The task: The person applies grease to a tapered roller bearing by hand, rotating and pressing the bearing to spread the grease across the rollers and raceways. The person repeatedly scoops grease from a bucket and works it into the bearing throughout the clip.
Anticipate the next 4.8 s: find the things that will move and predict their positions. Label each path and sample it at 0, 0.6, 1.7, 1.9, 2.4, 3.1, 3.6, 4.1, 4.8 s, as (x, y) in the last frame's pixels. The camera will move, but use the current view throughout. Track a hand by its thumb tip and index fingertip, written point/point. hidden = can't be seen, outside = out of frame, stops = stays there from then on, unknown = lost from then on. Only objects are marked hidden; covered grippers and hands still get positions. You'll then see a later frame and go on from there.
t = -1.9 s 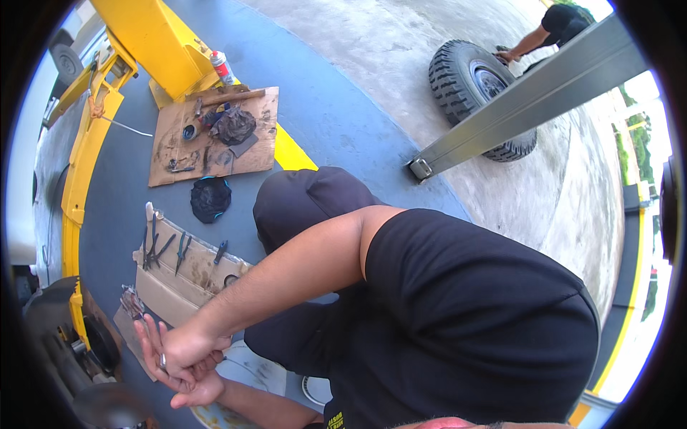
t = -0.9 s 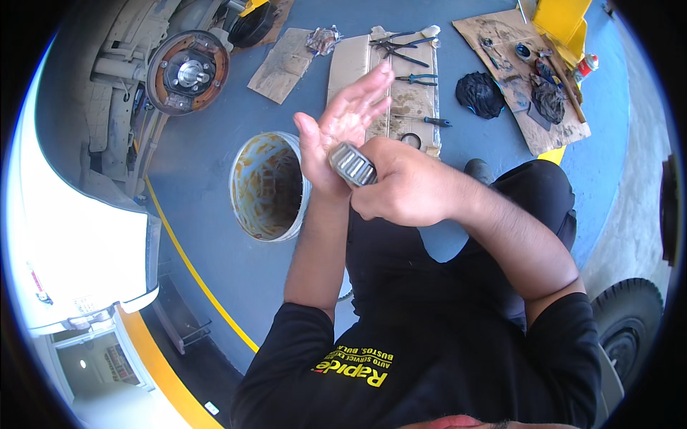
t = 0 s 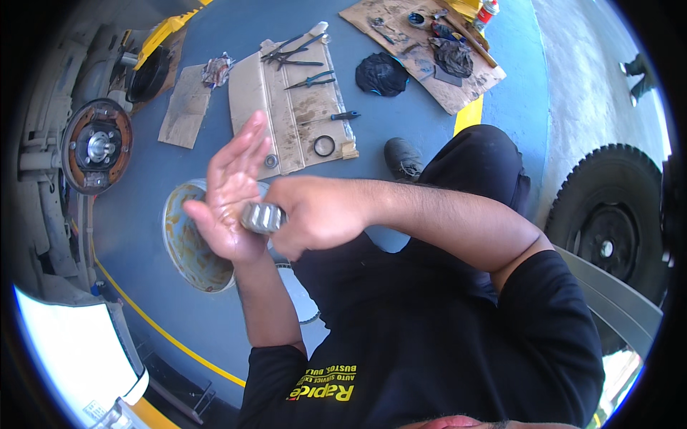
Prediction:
steel tapered roller bearing: (262, 217) (249, 196) (270, 231) (271, 206) (268, 200) (270, 197) (229, 219) (174, 323) (242, 336)
left hand: (168, 217)/(244, 128) (175, 215)/(241, 125) (141, 231)/(195, 134) (196, 245)/(226, 152) (264, 255)/(255, 150) (229, 227)/(260, 163) (204, 246)/(224, 196) (169, 342)/(171, 326) (241, 354)/(243, 339)
right hand: (281, 240)/(283, 234) (274, 238)/(277, 225) (293, 257)/(293, 242) (294, 224)/(297, 210) (289, 222)/(291, 199) (297, 186)/(282, 168) (334, 146)/(328, 126) (275, 122)/(266, 116) (242, 222)/(251, 224)

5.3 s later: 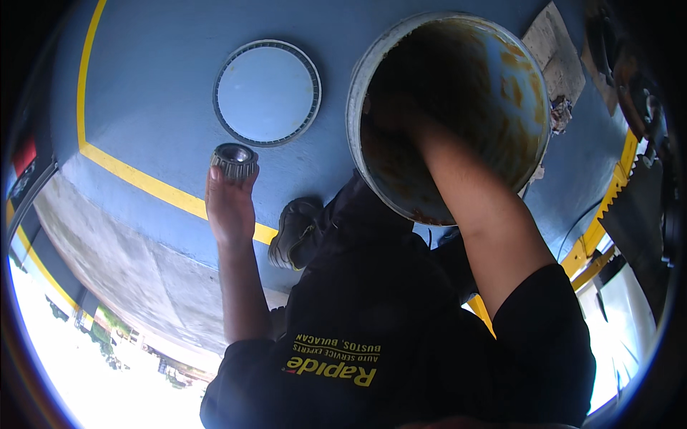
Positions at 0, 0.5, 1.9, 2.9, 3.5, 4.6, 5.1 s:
steel tapered roller bearing: (234, 162) (235, 101) (554, 288) hidden hidden (559, 369) (550, 312)
left hand: (207, 170)/(225, 151) (193, 112)/(228, 84) (520, 370)/(548, 217) unknown
right hand: (372, 106)/(371, 103) (382, 127)/(369, 130) (447, 339)/(463, 346) (385, 89)/(384, 79) (403, 122)/(387, 118) (458, 337)/(499, 350) (417, 332)/(452, 339)

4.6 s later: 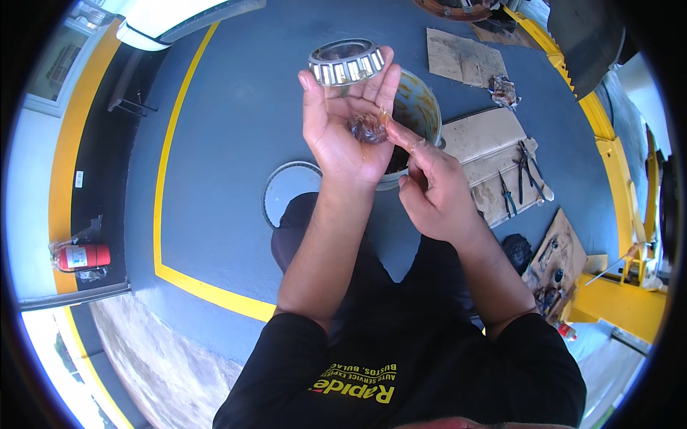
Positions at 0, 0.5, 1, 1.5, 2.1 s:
steel tapered roller bearing: (346, 62) (335, 76) (328, 80) (271, 75) hidden
left hand: (292, 74)/(349, 49) (296, 86)/(329, 71) (288, 90)/(327, 74) (234, 97)/(271, 73) (244, 86)/(280, 70)
right hand: (409, 179)/(388, 122) (388, 212)/(367, 154) (412, 173)/(387, 115) (401, 174)/(391, 145) (433, 192)/(428, 160)

